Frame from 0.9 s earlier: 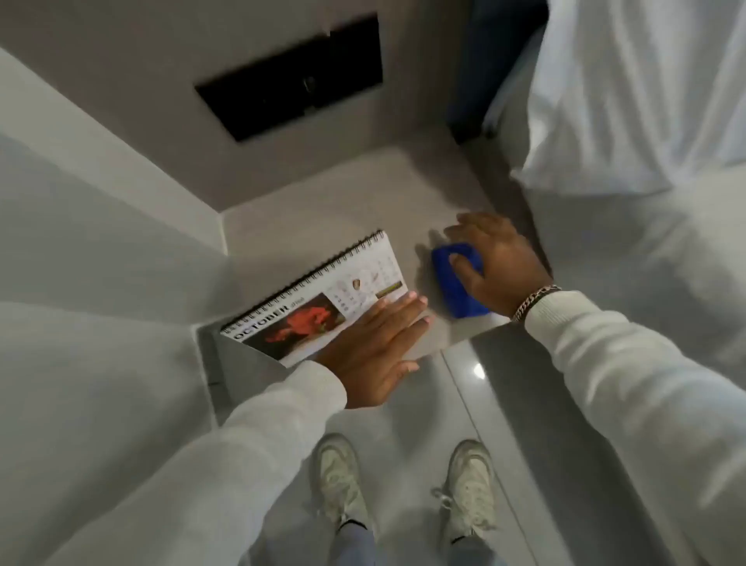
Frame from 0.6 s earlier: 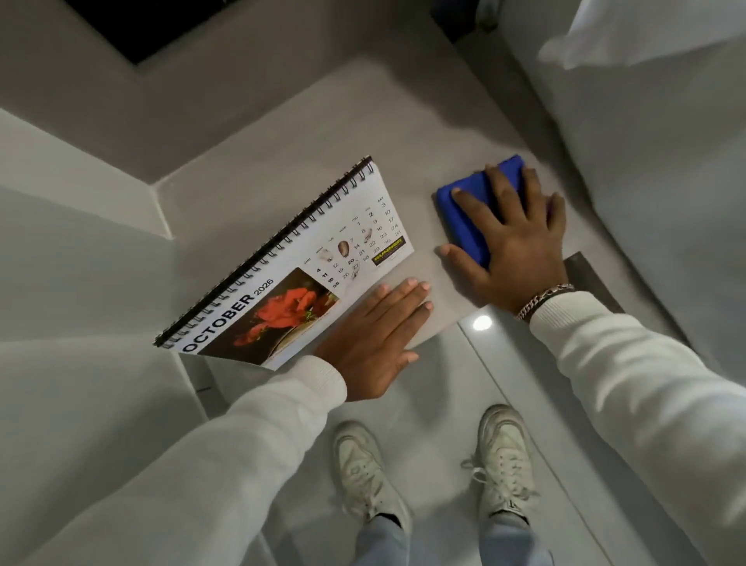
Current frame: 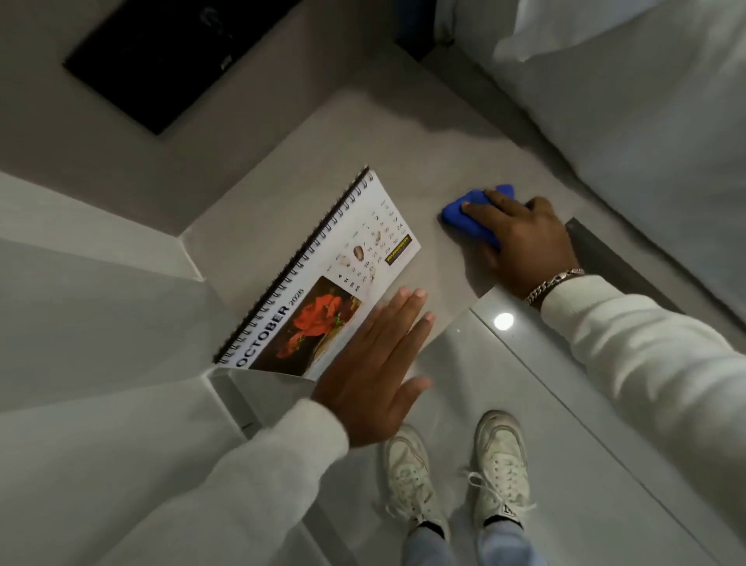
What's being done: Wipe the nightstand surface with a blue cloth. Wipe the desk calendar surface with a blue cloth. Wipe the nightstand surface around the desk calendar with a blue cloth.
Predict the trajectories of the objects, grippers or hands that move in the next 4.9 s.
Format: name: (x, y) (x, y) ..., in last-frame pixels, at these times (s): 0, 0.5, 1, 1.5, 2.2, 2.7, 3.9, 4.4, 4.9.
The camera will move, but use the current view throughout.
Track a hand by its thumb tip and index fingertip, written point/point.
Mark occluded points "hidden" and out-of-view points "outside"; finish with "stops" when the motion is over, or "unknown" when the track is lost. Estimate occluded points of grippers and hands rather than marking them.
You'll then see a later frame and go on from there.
blue folded cloth: (481, 216) (433, 290) (342, 326) (350, 309) (336, 322) (371, 281) (375, 255) (479, 213) (476, 199)
spiral-bound desk calendar: (324, 284) (324, 284) (341, 267) (340, 266) (344, 266) (343, 267) (327, 260) (338, 264) (321, 282)
left hand: (427, 374)/(426, 313) (329, 312)/(310, 214) (333, 314)/(320, 221) (333, 308)/(321, 221) (336, 314)/(326, 223) (338, 321)/(326, 224) (339, 321)/(331, 229) (342, 318)/(329, 231) (359, 305)/(319, 234)
right hand: (479, 235)/(469, 200) (429, 283)/(442, 247) (328, 335)/(364, 298) (335, 320)/(374, 284) (317, 338)/(349, 292) (358, 293)/(389, 253) (373, 268)/(404, 236) (487, 237)/(484, 200) (447, 257)/(463, 190)

